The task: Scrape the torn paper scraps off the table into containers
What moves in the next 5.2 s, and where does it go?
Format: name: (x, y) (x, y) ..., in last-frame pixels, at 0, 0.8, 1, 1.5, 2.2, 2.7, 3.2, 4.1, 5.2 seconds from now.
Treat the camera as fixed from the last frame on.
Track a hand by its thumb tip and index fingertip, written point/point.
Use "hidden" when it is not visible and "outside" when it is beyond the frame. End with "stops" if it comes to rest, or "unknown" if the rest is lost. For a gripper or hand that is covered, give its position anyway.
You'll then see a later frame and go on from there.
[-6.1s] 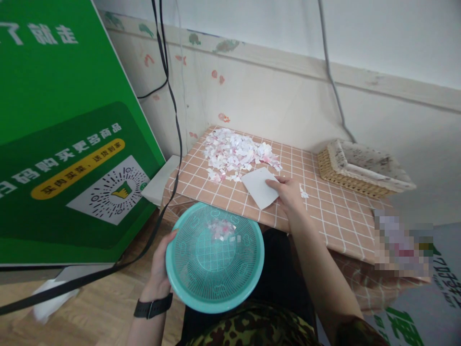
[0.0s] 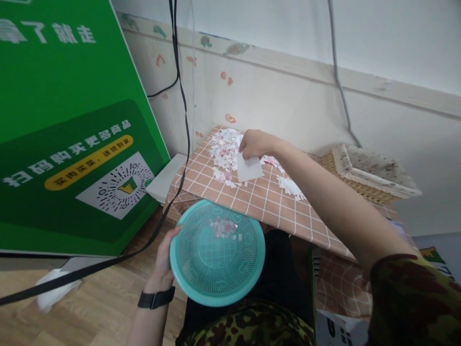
white scraper card: (249, 166) (259, 193) (252, 200) (281, 189) (259, 192) (249, 193) (244, 189) (245, 179) (245, 192)
right hand: (247, 158)/(239, 156) (262, 182)/(261, 167) (260, 193)/(261, 179) (288, 184)/(293, 174) (265, 185)/(268, 175) (254, 186)/(255, 177) (250, 181)/(252, 171) (250, 171)/(247, 159) (250, 181)/(246, 170)

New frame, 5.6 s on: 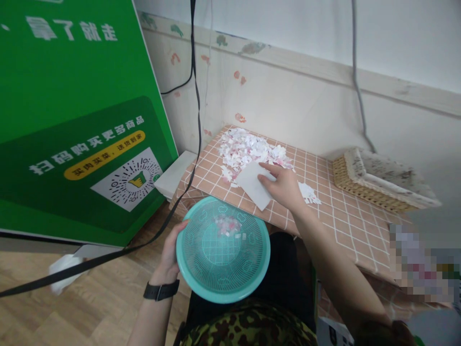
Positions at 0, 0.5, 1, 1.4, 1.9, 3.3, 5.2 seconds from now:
white scraper card: (256, 185) (269, 187) (277, 193) (267, 196) (253, 200) (266, 186) (262, 191)
right hand: (263, 176)/(260, 164) (275, 177)/(275, 164) (283, 185)/(285, 174) (275, 189)/(278, 177) (261, 194)/(257, 187) (274, 180)/(275, 165) (265, 210)/(254, 189)

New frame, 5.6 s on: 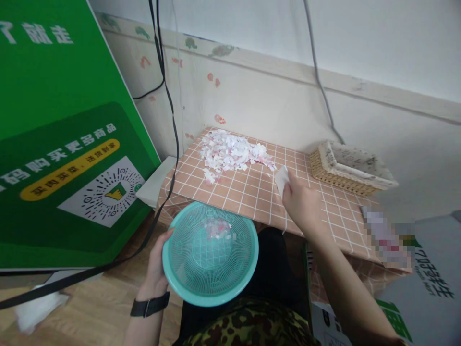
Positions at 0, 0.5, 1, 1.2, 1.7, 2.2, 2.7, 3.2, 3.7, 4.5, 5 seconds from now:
teal plastic colander: (210, 253) (212, 252) (206, 252) (199, 249) (203, 249) (206, 250) stops
white scraper card: (282, 181) (286, 182) (229, 180) (218, 174) (226, 170) (225, 177) (222, 182) (218, 182) (225, 175) (224, 177) (233, 180)
left hand: (177, 231)/(180, 230) (176, 231)/(178, 232) (167, 231)/(170, 233) (161, 231)/(164, 233) (164, 231)/(168, 231) (168, 231)/(173, 232) stops
right hand: (290, 185)/(289, 171) (291, 175)/(292, 167) (235, 170)/(230, 161) (225, 167)/(219, 156) (228, 164)/(216, 157) (233, 171)/(217, 169) (231, 178)/(217, 174) (229, 178)/(213, 175) (236, 171)/(221, 167) (237, 174)/(224, 169) (242, 175)/(228, 172)

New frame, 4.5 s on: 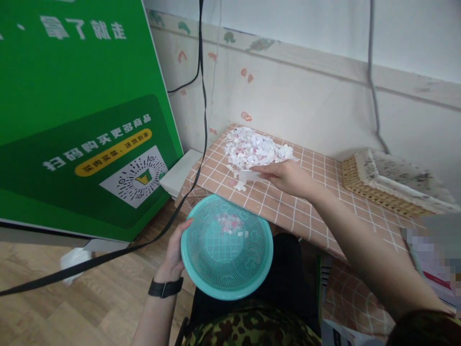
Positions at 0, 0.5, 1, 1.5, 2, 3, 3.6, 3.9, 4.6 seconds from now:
white scraper card: (251, 176) (260, 180) (230, 200) (245, 191) (292, 185) (277, 185) (270, 175) (259, 175) (253, 180)
right hand: (264, 174)/(251, 168) (271, 176)/(256, 171) (234, 225)/(219, 207) (244, 209)/(235, 190) (299, 201)/(294, 182) (281, 204)/(271, 184) (281, 178)/(275, 165) (270, 175)/(263, 169) (265, 181)/(255, 174)

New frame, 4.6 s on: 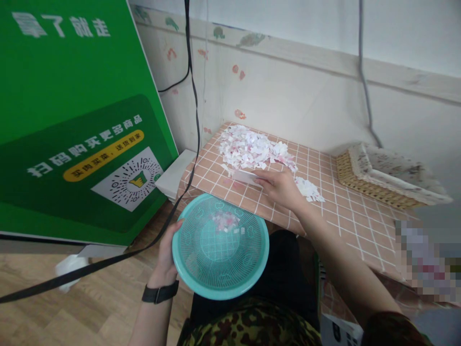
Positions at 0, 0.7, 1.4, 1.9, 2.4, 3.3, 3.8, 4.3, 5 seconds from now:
teal plastic colander: (220, 246) (223, 244) (222, 244) (221, 244) (224, 245) (230, 248) stops
white scraper card: (247, 179) (263, 179) (249, 199) (250, 162) (259, 170) (281, 176) (283, 186) (279, 183) (268, 180)
right hand: (259, 179)/(250, 172) (269, 176)/(263, 169) (251, 190)/(246, 185) (255, 159)/(253, 151) (262, 165)/(256, 162) (287, 172)/(283, 164) (287, 181)/(282, 174) (284, 178)/(278, 169) (280, 179)/(270, 173)

